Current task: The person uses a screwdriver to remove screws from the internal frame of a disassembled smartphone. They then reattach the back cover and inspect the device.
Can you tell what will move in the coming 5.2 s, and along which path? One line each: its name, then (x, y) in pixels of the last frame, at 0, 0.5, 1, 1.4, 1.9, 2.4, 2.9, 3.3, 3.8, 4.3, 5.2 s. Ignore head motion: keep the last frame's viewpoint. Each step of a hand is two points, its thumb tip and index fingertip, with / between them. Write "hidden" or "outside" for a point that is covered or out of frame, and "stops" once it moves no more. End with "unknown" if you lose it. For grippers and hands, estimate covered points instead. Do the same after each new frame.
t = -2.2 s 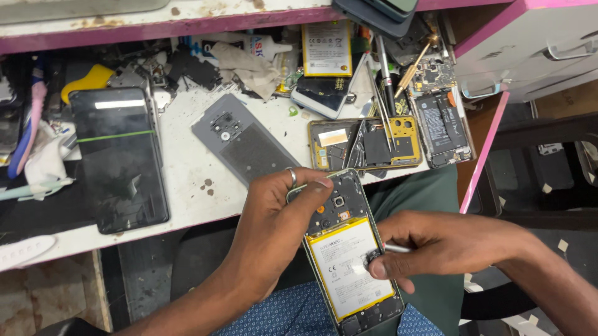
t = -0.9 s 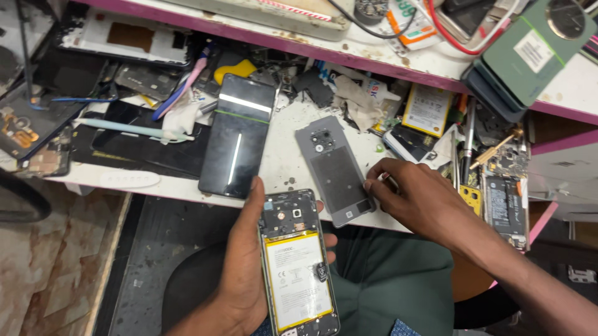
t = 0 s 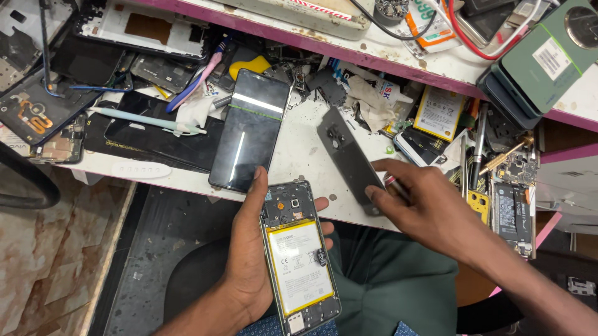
opened smartphone with yellow-edged battery: (299, 259) (296, 256) (312, 263) (311, 265) (318, 276) (332, 254) (313, 245) (318, 242) (295, 234) (299, 239) (304, 242)
green phone back cover with grey inside: (350, 161) (387, 141) (333, 226) (330, 241) (327, 245) (325, 254) (302, 248) (307, 245) (292, 236) (294, 239) (301, 240)
silver screwdriver with red cap: (397, 189) (439, 184) (346, 311) (342, 322) (337, 328) hidden hidden hidden (424, 184) (349, 139) (352, 150)
green rubber band: (390, 149) (390, 149) (390, 149) (390, 149) (390, 149) (390, 149) (390, 149) (390, 149) (390, 149) (390, 149) (372, 184)
left hand: (254, 168)/(308, 192) (244, 170)/(307, 193) (260, 169)/(334, 182) (273, 173)/(352, 197) (279, 172)/(354, 197) (326, 191)/(367, 202) (301, 176)/(338, 193) (313, 191)/(348, 210) (291, 186)/(326, 199) (297, 195)/(338, 204) (320, 208)/(349, 209)
right hand: (369, 191)/(372, 174) (405, 178)/(407, 145) (350, 296)/(328, 242) (343, 300)/(325, 253) (336, 303)/(318, 262) (329, 301)/(301, 273) (318, 312)/(296, 300) (320, 321)/(325, 321) (432, 175)/(416, 176) (360, 195)/(349, 164) (383, 188)/(377, 187)

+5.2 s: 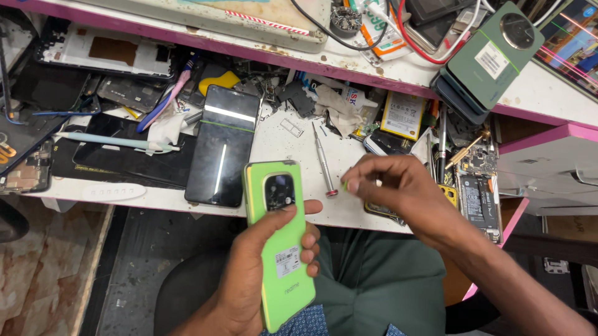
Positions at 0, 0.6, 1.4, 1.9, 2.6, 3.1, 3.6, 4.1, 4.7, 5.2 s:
opened smartphone with yellow-edged battery: (280, 245) (316, 244) (384, 253) (375, 244) (363, 234) (368, 232) (372, 274) (400, 263) (352, 228) (352, 260)
green phone back cover with grey inside: (281, 245) (318, 244) (385, 253) (375, 244) (363, 234) (368, 232) (372, 269) (400, 263) (352, 228) (352, 260)
green rubber band: (347, 185) (363, 215) (443, 243) (434, 224) (413, 213) (457, 196) (441, 219) (420, 256) (369, 209) (378, 245)
left hand: (291, 211)/(321, 209) (351, 230)/(358, 213) (417, 246)/(422, 254) (409, 237)/(411, 223) (391, 217)/(402, 214) (394, 210)/(409, 214) (402, 276)/(399, 277) (423, 306)/(423, 285) (346, 186)/(390, 220) (367, 194)/(387, 261)
right hand: (352, 187)/(347, 186) (360, 216)/(362, 220) (434, 249)/(439, 251) (427, 230)/(430, 243) (411, 216)/(412, 228) (504, 187)/(493, 180) (450, 235)/(439, 199) (420, 301)/(379, 208) (407, 243)/(399, 242) (400, 330)/(392, 317)

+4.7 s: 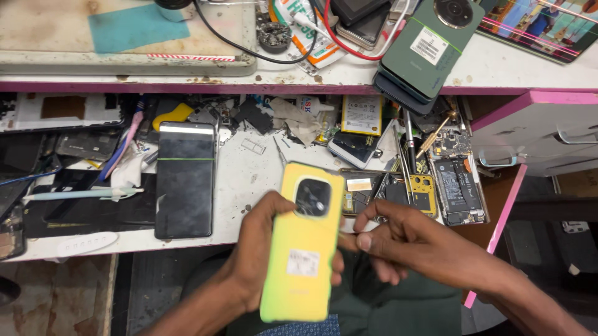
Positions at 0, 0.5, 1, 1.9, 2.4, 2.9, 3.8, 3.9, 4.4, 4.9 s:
opened smartphone with yellow-edged battery: (302, 243) (310, 273) (304, 250) (307, 233) (375, 306) (335, 272) (330, 267) (321, 257) (166, 185) (172, 182)
green phone back cover with grey inside: (302, 243) (310, 273) (304, 250) (307, 233) (375, 306) (335, 272) (330, 267) (321, 257) (166, 185) (172, 182)
green rubber band: (313, 222) (319, 259) (311, 245) (339, 217) (342, 238) (344, 258) (342, 263) (329, 249) (173, 171) (172, 162)
black smartphone with green band: (185, 180) (185, 180) (185, 180) (185, 180) (185, 180) (185, 180) (185, 180) (185, 180) (185, 180) (220, 160)
left hand: (290, 202)/(342, 227) (316, 204)/(348, 267) (291, 190)/(348, 222) (276, 201)/(332, 214) (354, 313)/(377, 285) (317, 217)/(368, 252) (336, 230)/(370, 248) (324, 216)/(358, 231) (149, 142)/(173, 174) (133, 144)/(176, 154)
right hand: (363, 247)/(361, 245) outside/(344, 329) (392, 318)/(410, 312) (406, 214)/(367, 186) (370, 321)/(351, 285) (372, 248)/(364, 217) (388, 195)/(366, 215) (396, 186)/(371, 197) (202, 207)/(224, 183) (218, 192)/(217, 178)

